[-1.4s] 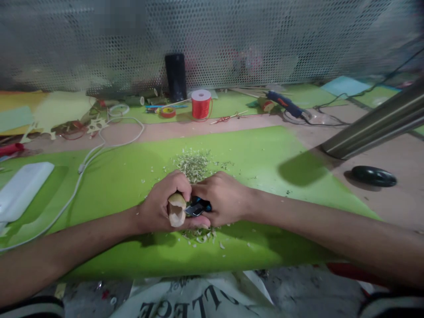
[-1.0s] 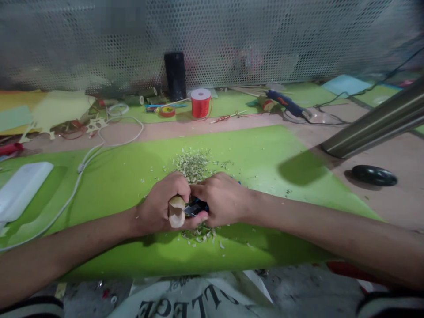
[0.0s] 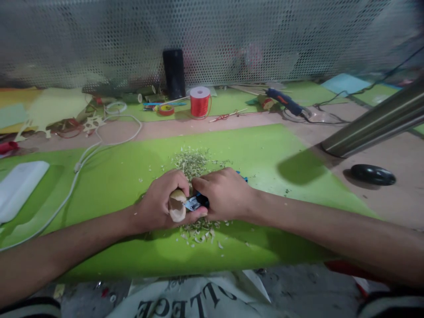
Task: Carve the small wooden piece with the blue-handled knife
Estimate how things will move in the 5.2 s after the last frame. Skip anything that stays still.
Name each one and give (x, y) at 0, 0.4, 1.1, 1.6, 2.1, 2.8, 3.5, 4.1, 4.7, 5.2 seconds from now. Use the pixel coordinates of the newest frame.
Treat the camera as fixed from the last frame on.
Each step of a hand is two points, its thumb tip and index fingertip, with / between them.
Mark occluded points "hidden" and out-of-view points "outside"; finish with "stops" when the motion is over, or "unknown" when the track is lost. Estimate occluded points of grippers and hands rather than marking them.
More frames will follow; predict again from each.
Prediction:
small notched bamboo tube: (178, 206) (178, 199) (176, 201) (175, 208) (175, 208) (177, 207) (178, 200) (174, 196) (170, 187) (169, 188)
blue-handled utility knife: (203, 201) (205, 195) (204, 199) (201, 204) (200, 204) (199, 202) (202, 196) (205, 188) (205, 179) (208, 174)
left hand: (202, 212)/(186, 198) (204, 206)/(185, 191) (206, 219)/(184, 191) (203, 213)/(185, 199) (199, 209)/(186, 199) (199, 206)/(187, 198) (204, 207)/(187, 193) (200, 204)/(184, 187) (188, 188)/(180, 183) (189, 189)/(181, 184)
right hand: (197, 204)/(196, 193) (200, 199)/(200, 191) (198, 206)/(198, 197) (200, 210)/(193, 199) (198, 208)/(192, 198) (197, 206)/(192, 195) (197, 198)/(196, 189) (198, 190)/(199, 182) (205, 167)/(203, 170) (203, 170)/(205, 165)

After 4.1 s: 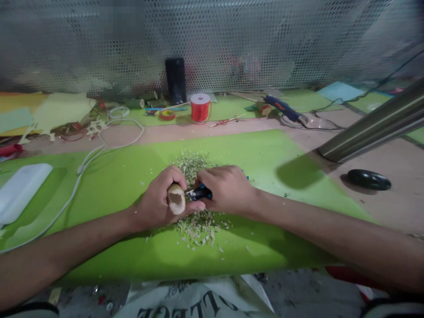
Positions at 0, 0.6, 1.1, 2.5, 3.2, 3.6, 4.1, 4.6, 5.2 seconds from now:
small notched bamboo tube: (176, 199) (172, 190) (171, 191) (185, 212) (187, 214) (189, 221) (185, 214) (174, 174) (170, 185)
blue-handled utility knife: (205, 192) (206, 182) (209, 178) (211, 208) (208, 206) (207, 210) (205, 206) (212, 186) (213, 163)
left hand: (201, 207)/(185, 191) (189, 192)/(181, 186) (190, 192)/(182, 187) (199, 225)/(194, 200) (195, 220)/(194, 204) (196, 221)/(197, 211) (196, 223)/(194, 201) (187, 188)/(185, 166) (165, 171)/(181, 166)
right hand: (199, 194)/(199, 185) (206, 170)/(204, 174) (204, 173)/(205, 169) (192, 237)/(199, 204) (186, 226)/(195, 197) (188, 224)/(197, 199) (180, 225)/(194, 197) (186, 209)/(192, 194) (191, 173)/(203, 172)

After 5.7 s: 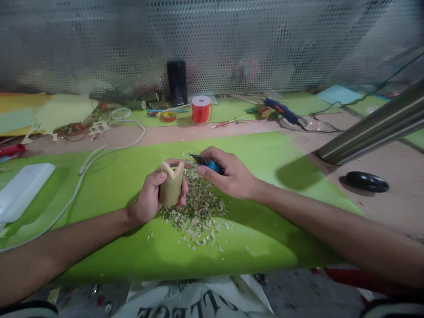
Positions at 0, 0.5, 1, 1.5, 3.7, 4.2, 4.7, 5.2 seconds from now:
small notched bamboo tube: (172, 185) (172, 180) (172, 187) (172, 186) (190, 201) (188, 197) stops
blue-handled utility knife: (212, 165) (208, 174) (217, 190) (216, 189) (208, 187) (206, 185) (204, 184) (203, 189)
left hand: (167, 171)/(185, 168) (174, 179)/(181, 169) (168, 171)/(182, 170) (169, 173)/(182, 170) (201, 224)/(195, 207) (200, 218)/(193, 206) (203, 220)/(196, 209) (199, 215)/(194, 201)
right hand: (195, 169)/(199, 166) (195, 179)/(202, 183) (197, 166)/(201, 178) (196, 171)/(202, 182) (188, 226)/(208, 186) (185, 220)/(205, 184) (186, 222)/(204, 182) (186, 217)/(202, 187)

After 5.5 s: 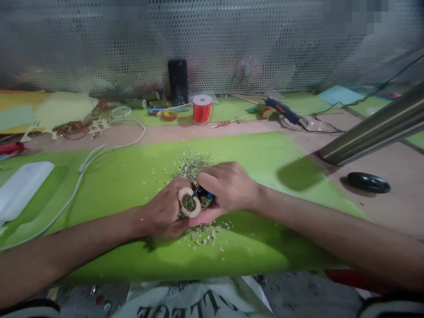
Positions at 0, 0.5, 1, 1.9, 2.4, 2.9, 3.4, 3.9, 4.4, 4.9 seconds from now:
blue-handled utility knife: (205, 193) (211, 191) (207, 192) (204, 198) (205, 201) (210, 195) (212, 194) (213, 194) (210, 191) (209, 194)
left hand: (202, 220)/(194, 206) (201, 226)/(195, 213) (203, 220)/(197, 214) (199, 220)/(190, 220) (202, 220)/(194, 219) (199, 218)/(199, 197) (197, 207)/(196, 191) (194, 201)/(196, 190) (196, 200)/(197, 190) (198, 203)/(195, 189)
right hand: (188, 225)/(204, 189) (189, 232)/(211, 190) (187, 231)/(206, 188) (185, 229)/(200, 195) (186, 236)/(199, 199) (191, 226)/(203, 195) (193, 230)/(208, 195) (193, 227)/(204, 195) (189, 228)/(203, 185) (190, 223)/(200, 192)

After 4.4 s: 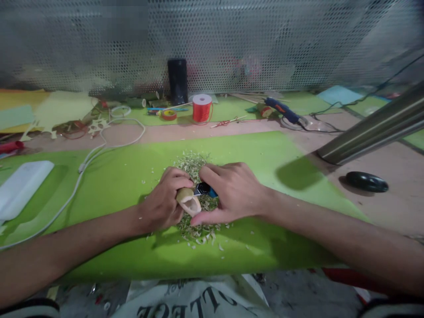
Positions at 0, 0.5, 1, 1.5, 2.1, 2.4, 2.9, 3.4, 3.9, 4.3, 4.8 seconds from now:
right hand: (189, 227)/(202, 185) (190, 222)/(199, 192) (193, 219)/(200, 195) (189, 224)/(200, 189) (190, 209)/(203, 194) (192, 219)/(204, 194) (191, 219)/(202, 193) (193, 218)/(206, 197) (190, 223)/(204, 194) (192, 219)/(208, 196) (191, 217)/(211, 197)

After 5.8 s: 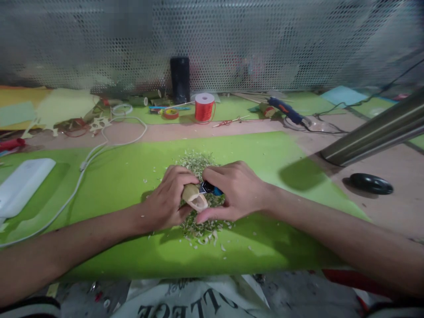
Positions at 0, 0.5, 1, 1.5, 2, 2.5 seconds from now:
small notched bamboo tube: (194, 197) (193, 196) (189, 190) stops
left hand: (206, 206)/(202, 183) (207, 206)/(200, 188) (203, 197)/(196, 180) (205, 201)/(198, 182) (203, 196)/(196, 181) (202, 195)/(196, 182)
right hand: (195, 224)/(206, 188) (195, 219)/(206, 189) (193, 211)/(211, 195) (193, 210)/(207, 190) (192, 204)/(207, 192) (192, 204)/(208, 193)

